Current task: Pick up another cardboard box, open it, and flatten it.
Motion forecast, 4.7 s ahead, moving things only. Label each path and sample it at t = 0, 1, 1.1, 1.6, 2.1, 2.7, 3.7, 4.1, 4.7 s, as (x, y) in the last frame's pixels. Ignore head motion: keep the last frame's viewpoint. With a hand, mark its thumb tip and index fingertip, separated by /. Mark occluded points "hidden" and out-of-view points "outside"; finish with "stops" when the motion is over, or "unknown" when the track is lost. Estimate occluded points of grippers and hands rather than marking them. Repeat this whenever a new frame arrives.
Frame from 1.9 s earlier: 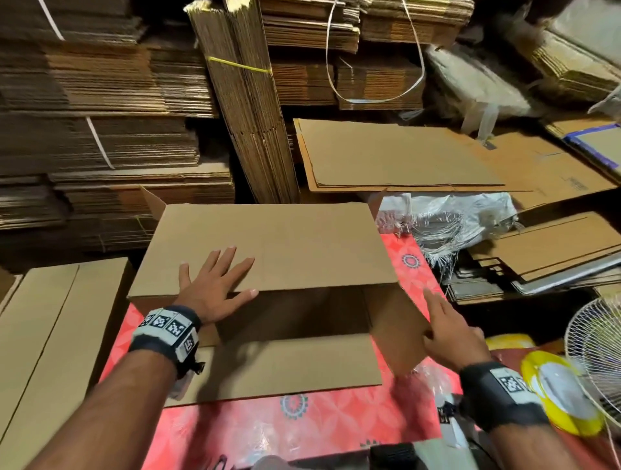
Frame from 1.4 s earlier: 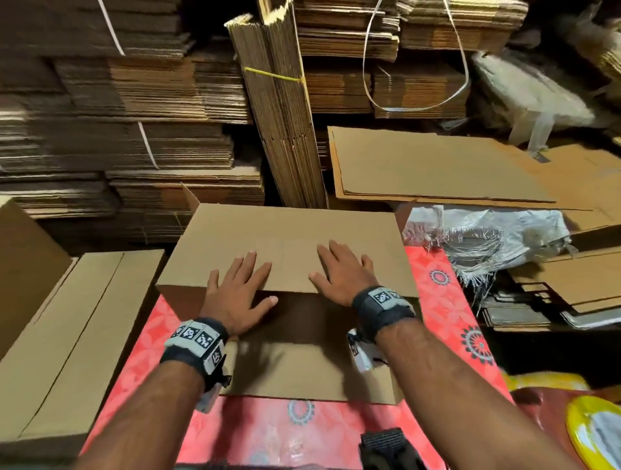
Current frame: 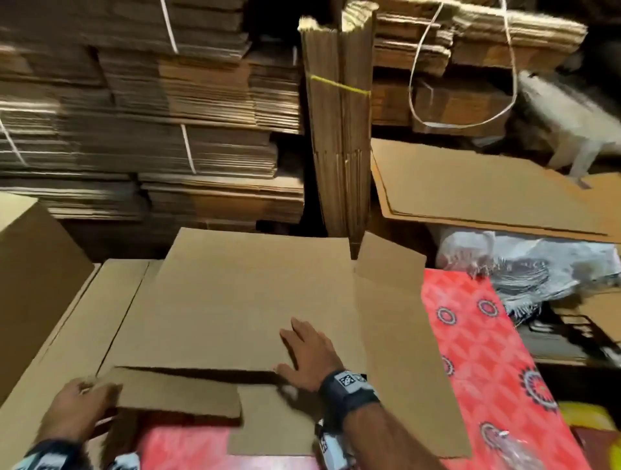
brown cardboard box: (281, 334) (262, 336) (268, 342) (274, 333) (276, 335) (275, 326) (282, 326) (282, 339) (262, 277)
left hand: (119, 392)/(106, 391) (216, 439)/(224, 404) outside/(221, 421) (227, 457)/(236, 404) (237, 447)/(235, 402) (234, 415)/(234, 406) (131, 467)/(182, 452) (170, 396)/(184, 408) (181, 292)/(162, 303)
right hand: (278, 366)/(284, 327) (292, 443)/(298, 409) outside/(297, 416) (303, 427)/(315, 383) (356, 408)/(376, 420) (363, 395)/(352, 401) (392, 372)/(387, 376) (385, 389)/(382, 389) (450, 266)/(448, 265)

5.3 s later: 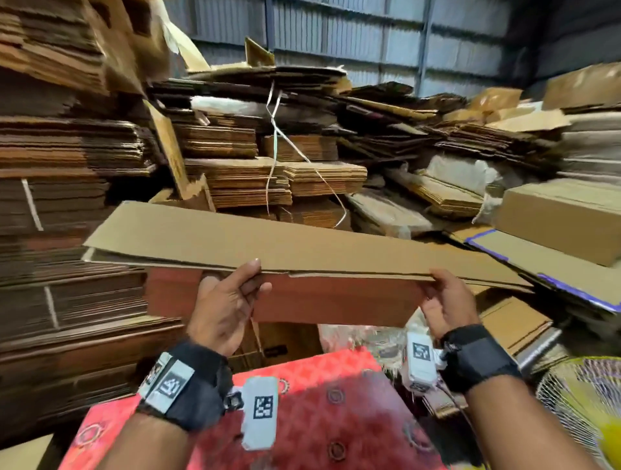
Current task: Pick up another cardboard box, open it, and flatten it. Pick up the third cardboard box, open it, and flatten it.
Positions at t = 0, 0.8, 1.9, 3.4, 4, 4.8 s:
brown cardboard box: (296, 260) (357, 225) (340, 270) stops
left hand: (258, 265)/(260, 268) (339, 245)/(340, 247) (310, 291)/(313, 294) (326, 353)/(316, 344) outside unknown
right hand: (428, 270)/(433, 268) (423, 243)/(430, 243) (388, 278)/(386, 282) (346, 335)/(332, 324) outside unknown

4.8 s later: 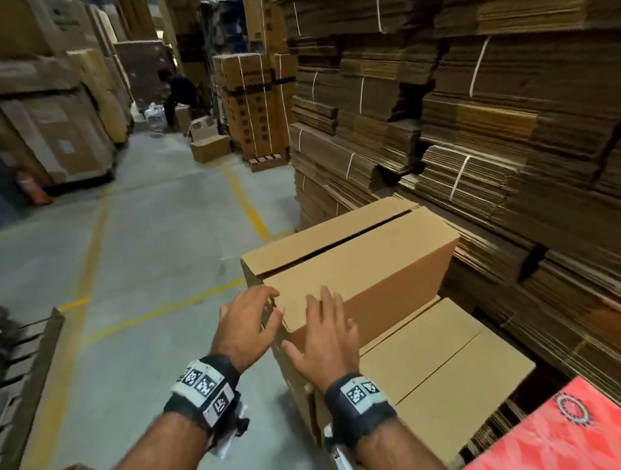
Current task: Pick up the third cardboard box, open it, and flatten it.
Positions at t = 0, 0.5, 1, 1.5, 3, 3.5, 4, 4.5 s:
brown cardboard box: (354, 266) (372, 287) (425, 281) outside outside outside outside outside
strip of clear packing tape: hidden hidden (385, 278) outside hidden hidden hidden hidden
left hand: (281, 309)/(280, 297) (288, 259)/(278, 254) (302, 303)/(292, 286) outside/(440, 444) outside unknown
right hand: (280, 346)/(308, 302) (347, 328)/(381, 323) (373, 352)/(410, 334) outside unknown

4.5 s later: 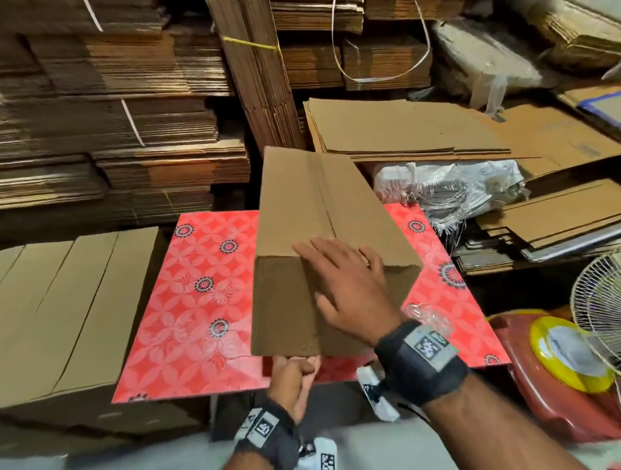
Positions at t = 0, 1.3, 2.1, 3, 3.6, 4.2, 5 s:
brown cardboard box: (325, 242) (305, 238) (296, 232) (313, 236) (315, 233) (316, 234) (302, 234)
strip of clear packing tape: (323, 199) (301, 218) (301, 218) (309, 219) (309, 217) (306, 238) (292, 236)
left hand: (309, 378)/(305, 342) (302, 314)/(282, 279) (287, 300)/(276, 264) (288, 302)/(278, 258) (291, 301)/(278, 257) (347, 282)/(286, 257) (294, 285)/(268, 249)
right hand: (318, 298)/(299, 242) (311, 295)/(293, 293) (305, 288)/(302, 288) (319, 282)/(312, 283) (322, 282)/(321, 286) (319, 278)/(320, 279) (319, 251)/(320, 255)

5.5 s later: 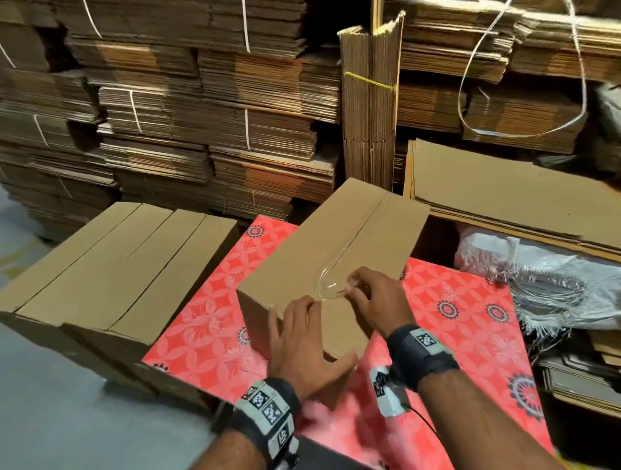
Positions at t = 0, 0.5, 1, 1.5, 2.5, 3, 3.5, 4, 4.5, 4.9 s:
brown cardboard box: (335, 271) (318, 270) (298, 274) (284, 269) (295, 274) (301, 273) (306, 274) stops
strip of clear packing tape: (330, 276) (318, 262) (320, 260) (363, 264) (422, 295) (452, 301) (403, 288) (397, 288) (435, 297) (431, 300)
left hand: (356, 350)/(317, 303) (294, 328)/(268, 270) (229, 325)/(241, 258) (280, 300)/(259, 253) (313, 307)/(305, 256) (348, 298)/(327, 260) (397, 330)/(390, 267) (383, 315)/(373, 259) (384, 315)/(383, 267) (381, 315)/(382, 274)
right hand: (347, 288)/(351, 283) (327, 261)/(326, 253) (325, 254)/(324, 246) (281, 253)/(300, 254) (342, 266)/(365, 268) (492, 308)/(492, 298) (425, 283)/(430, 293) (379, 277)/(436, 283) (452, 304)/(472, 296) (446, 294)/(445, 296)

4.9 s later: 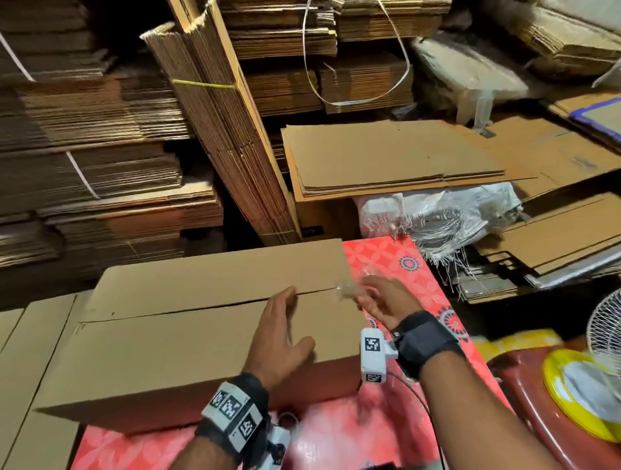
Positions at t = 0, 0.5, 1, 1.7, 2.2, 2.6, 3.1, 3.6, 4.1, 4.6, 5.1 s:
brown cardboard box: (212, 331) (219, 332) (224, 330) (244, 325) (257, 321) (248, 319) (236, 327) (230, 325) (219, 336) (187, 317) (167, 328)
strip of clear packing tape: (351, 290) (354, 291) (354, 288) (414, 304) (418, 380) (416, 391) hidden hidden hidden (321, 451) hidden
left hand: (308, 340)/(296, 291) (352, 343)/(327, 284) (378, 340)/(317, 282) (384, 334)/(331, 286) (385, 333)/(335, 292) (389, 332)/(337, 291) (380, 326)/(338, 292) (257, 325)/(249, 287) (168, 368)/(175, 294) (160, 343)/(158, 339) (80, 322)/(86, 311)
right hand: (361, 281)/(360, 283) (370, 288)/(371, 273) (339, 292)/(357, 291) (432, 301)/(431, 293) (438, 411)/(433, 389) (405, 418)/(425, 378) (410, 373)/(414, 351) (282, 292)/(275, 273) (208, 293)/(227, 284) (176, 223)/(194, 214) (224, 308)/(218, 287)

